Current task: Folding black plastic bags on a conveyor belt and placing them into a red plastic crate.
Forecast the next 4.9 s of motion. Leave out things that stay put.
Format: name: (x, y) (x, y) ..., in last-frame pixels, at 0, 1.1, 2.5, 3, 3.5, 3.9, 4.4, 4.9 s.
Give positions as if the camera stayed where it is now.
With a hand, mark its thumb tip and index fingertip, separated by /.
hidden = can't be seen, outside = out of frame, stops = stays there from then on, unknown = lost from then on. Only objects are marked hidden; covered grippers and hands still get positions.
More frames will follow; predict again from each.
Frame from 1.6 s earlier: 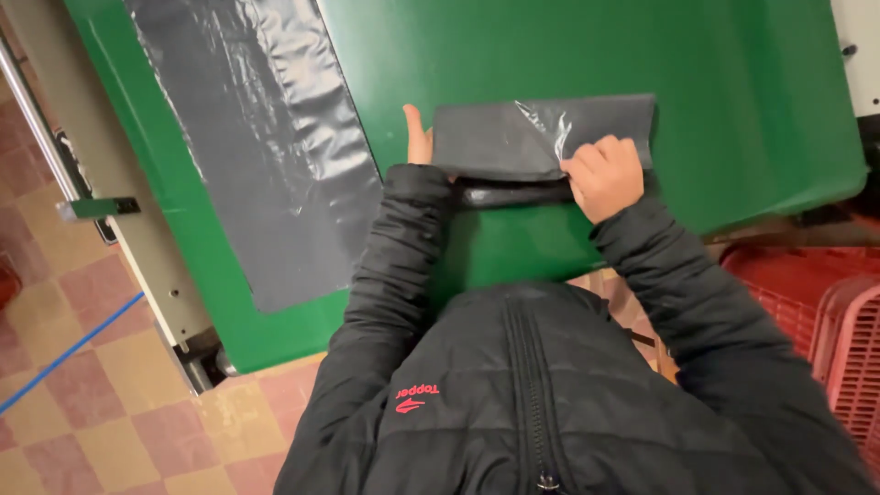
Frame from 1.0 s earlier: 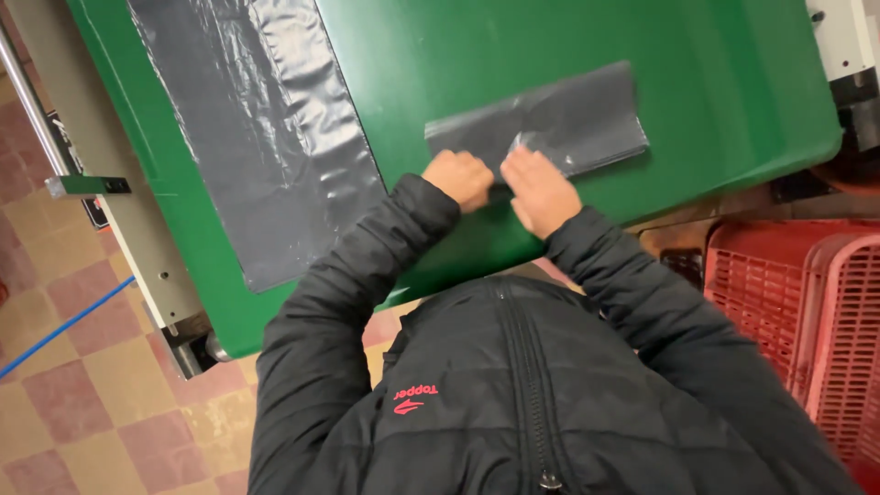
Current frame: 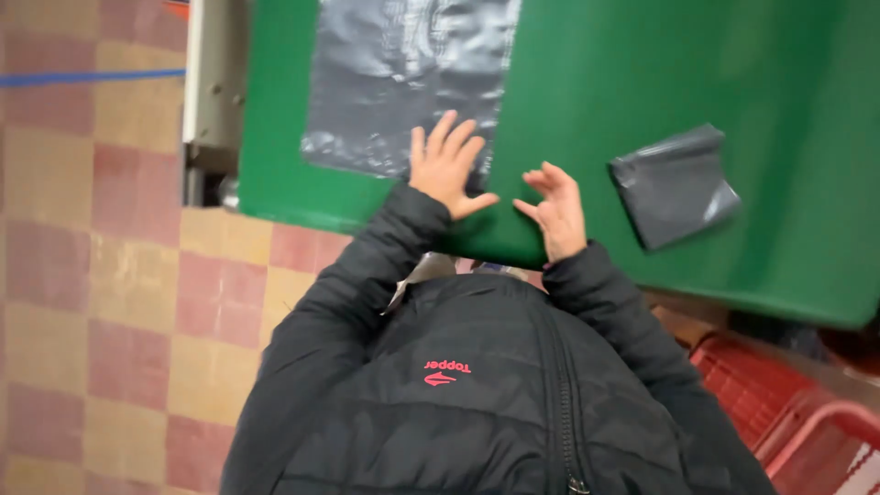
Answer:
black plastic bag: (674, 187) (674, 187) (674, 187) (674, 187) (674, 187) (673, 142) (656, 152) (652, 250)
black plastic bag: (410, 80) (392, 53) (371, 51) (419, 94) (472, 106) (627, 172) (642, 178) (743, 282)
left hand: (497, 196)/(481, 140) outside (323, 80)/(304, 43) (405, 122)/(403, 135) (455, 81)/(434, 68) (590, 152)/(576, 132) (638, 145)/(625, 119) (679, 258)/(729, 251)
right hand: (542, 206)/(551, 169) (527, 61)/(535, 62) (447, 127)/(439, 117) (411, 174)/(403, 160) (486, 146)/(482, 131) (638, 193)/(691, 196) (646, 192)/(696, 191) (713, 290)/(754, 262)

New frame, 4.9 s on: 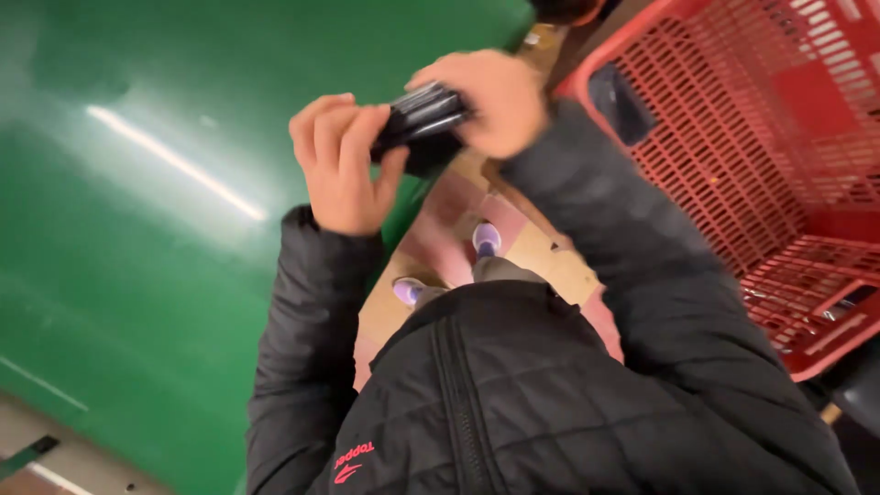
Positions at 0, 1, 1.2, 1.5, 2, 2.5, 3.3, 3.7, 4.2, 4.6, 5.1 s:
black plastic bag: (421, 115) (607, 60) stops
black plastic bag: hidden hidden hidden hidden outside (366, 5) (269, 88) (322, 102) (302, 100) (298, 113) (290, 106)
left hand: (392, 153)/(379, 120) (374, 225)/(379, 238) (358, 231)/(368, 244) (340, 252)/(339, 268) (353, 240)/(333, 243) (396, 174)/(369, 130) (175, 170)/(180, 173) (175, 103)/(170, 107) (246, 100)/(209, 80) (185, 158)/(233, 115) (288, 194)/(242, 172)
right hand: (461, 110)/(434, 67) (767, 6)/outside outside (445, 98)/(446, 77) (451, 17)/outside outside outside outside (279, 13)/outside (307, 98)/(296, 97) (340, 105)/(330, 106)

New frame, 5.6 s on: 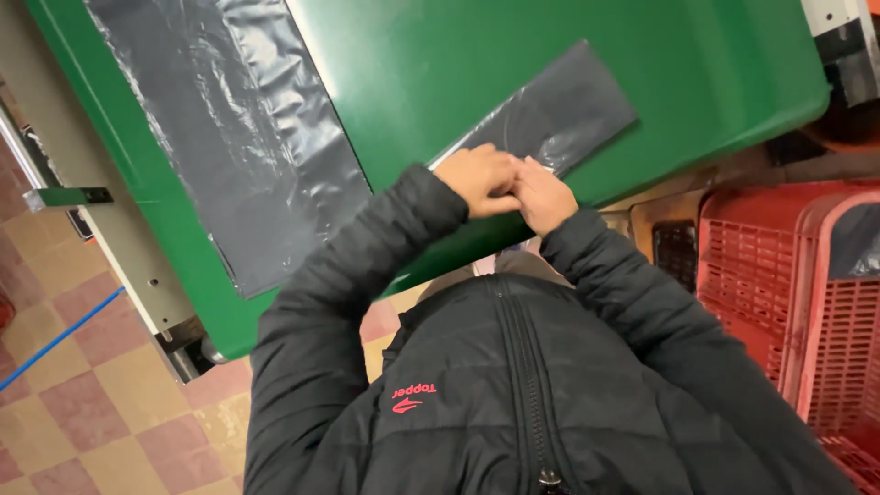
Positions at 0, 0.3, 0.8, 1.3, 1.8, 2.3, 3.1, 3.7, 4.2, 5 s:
black plastic bag: (539, 127) (550, 123) (497, 149) (497, 149) (497, 149) (497, 149) (497, 149) (497, 149) (497, 149) (515, 108)
black plastic bag: (234, 131) (234, 131) (234, 131) (121, 250) (111, 217) (210, 165) (199, 189) (233, 202) (304, 184) (475, 145)
left hand: (509, 192)/(500, 181) (510, 123)/(500, 124) (423, 193)/(388, 154) (300, 261)/(289, 255) (175, 243)/(176, 236) (169, 122)/(161, 124) (158, 206)/(201, 184) (268, 249)/(264, 245) (278, 180)/(265, 182) (443, 115)/(426, 105)
right hand: (513, 198)/(504, 179) (567, 161)/(559, 150) (509, 190)/(517, 164) (328, 255)/(306, 229) (322, 175)/(324, 167) (271, 87)/(263, 59) (286, 188)/(272, 190) (276, 246)/(253, 233) (350, 195)/(344, 184) (495, 143)/(541, 117)

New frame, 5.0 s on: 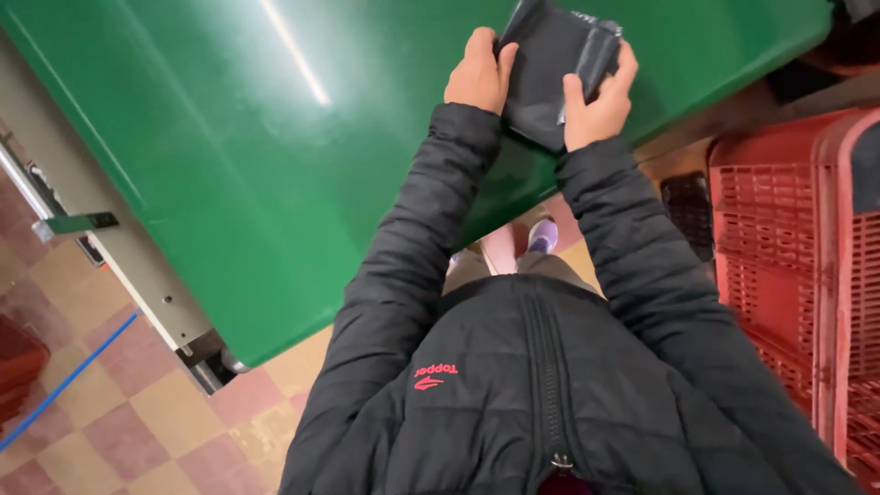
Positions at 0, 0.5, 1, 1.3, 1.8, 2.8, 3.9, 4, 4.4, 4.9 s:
black plastic bag: (555, 74) (522, 105) outside (774, 205) (812, 199) stops
black plastic bag: hidden hidden hidden hidden hidden outside (440, 89) (435, 74) (450, 86) (459, 104)
left hand: (511, 48)/(490, 39) (518, 87)/(507, 65) (570, 180)/(562, 156) (514, 199)/(499, 216) (489, 208)/(479, 220) (451, 228)/(436, 188) (389, 227)/(401, 212) (349, 175)/(357, 162) (324, 34)/(331, 31) (358, 53)/(334, 30)
right hand: (573, 72)/(626, 37) (539, 104)/(586, 27) outside (796, 227)/(807, 232) unknown

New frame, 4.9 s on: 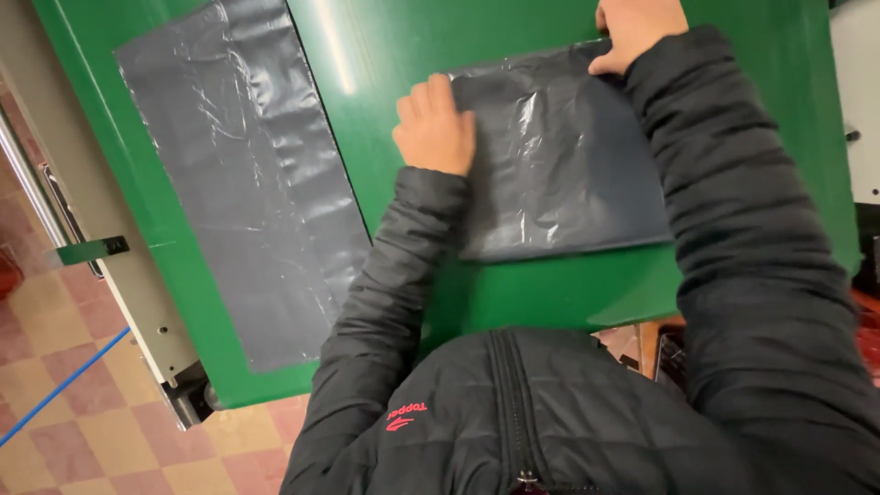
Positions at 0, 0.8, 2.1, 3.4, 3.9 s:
black plastic bag: (557, 154) (580, 132) (605, 142) (475, 237) (475, 237)
black plastic bag: (245, 179) (245, 179) (245, 179) (301, 263) (356, 198)
left hand: (479, 114)/(459, 94) (450, 130)/(471, 114) (570, 129)/(549, 128) (323, 373)/(312, 359) (248, 196)/(242, 192)
right hand: (590, 57)/(606, 17) (639, 156)/(635, 155) (633, 170)/(634, 171) (398, 309)/(387, 309) (370, 146)/(363, 128)

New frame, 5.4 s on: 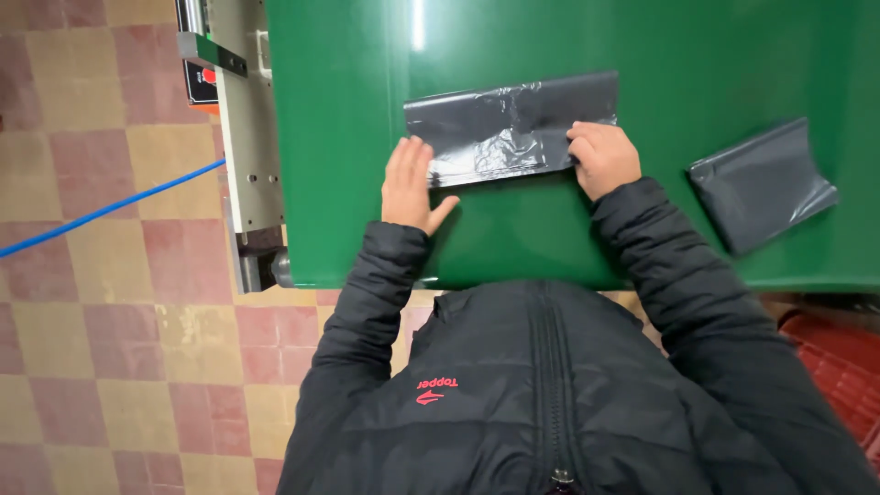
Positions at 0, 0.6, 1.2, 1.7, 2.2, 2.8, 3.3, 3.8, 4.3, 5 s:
black plastic bag: (760, 186) (760, 186) (760, 186) (879, 158) hidden hidden hidden hidden hidden hidden
black plastic bag: (512, 131) (543, 137) (565, 125) (758, 163) (714, 172) outside (830, 347) outside stops
black plastic bag: hidden hidden hidden hidden hidden hidden hidden hidden (763, 66) (728, 94)
left hand: (450, 192)/(422, 145) (502, 143)/(506, 167) (539, 105)/(512, 93) (740, 129)/(712, 110) (719, 147)/(718, 119) (755, 298)/(790, 280) (639, 272)/(635, 264) (645, 261)/(627, 268) (656, 281)/(661, 257) (656, 242)/(660, 225)
right hand: (580, 151)/(574, 149) (530, 201)/(525, 185) (580, 150)/(575, 149) (789, 173)/(872, 170) (743, 181)/(840, 157) outside (850, 366)/(850, 380) unknown

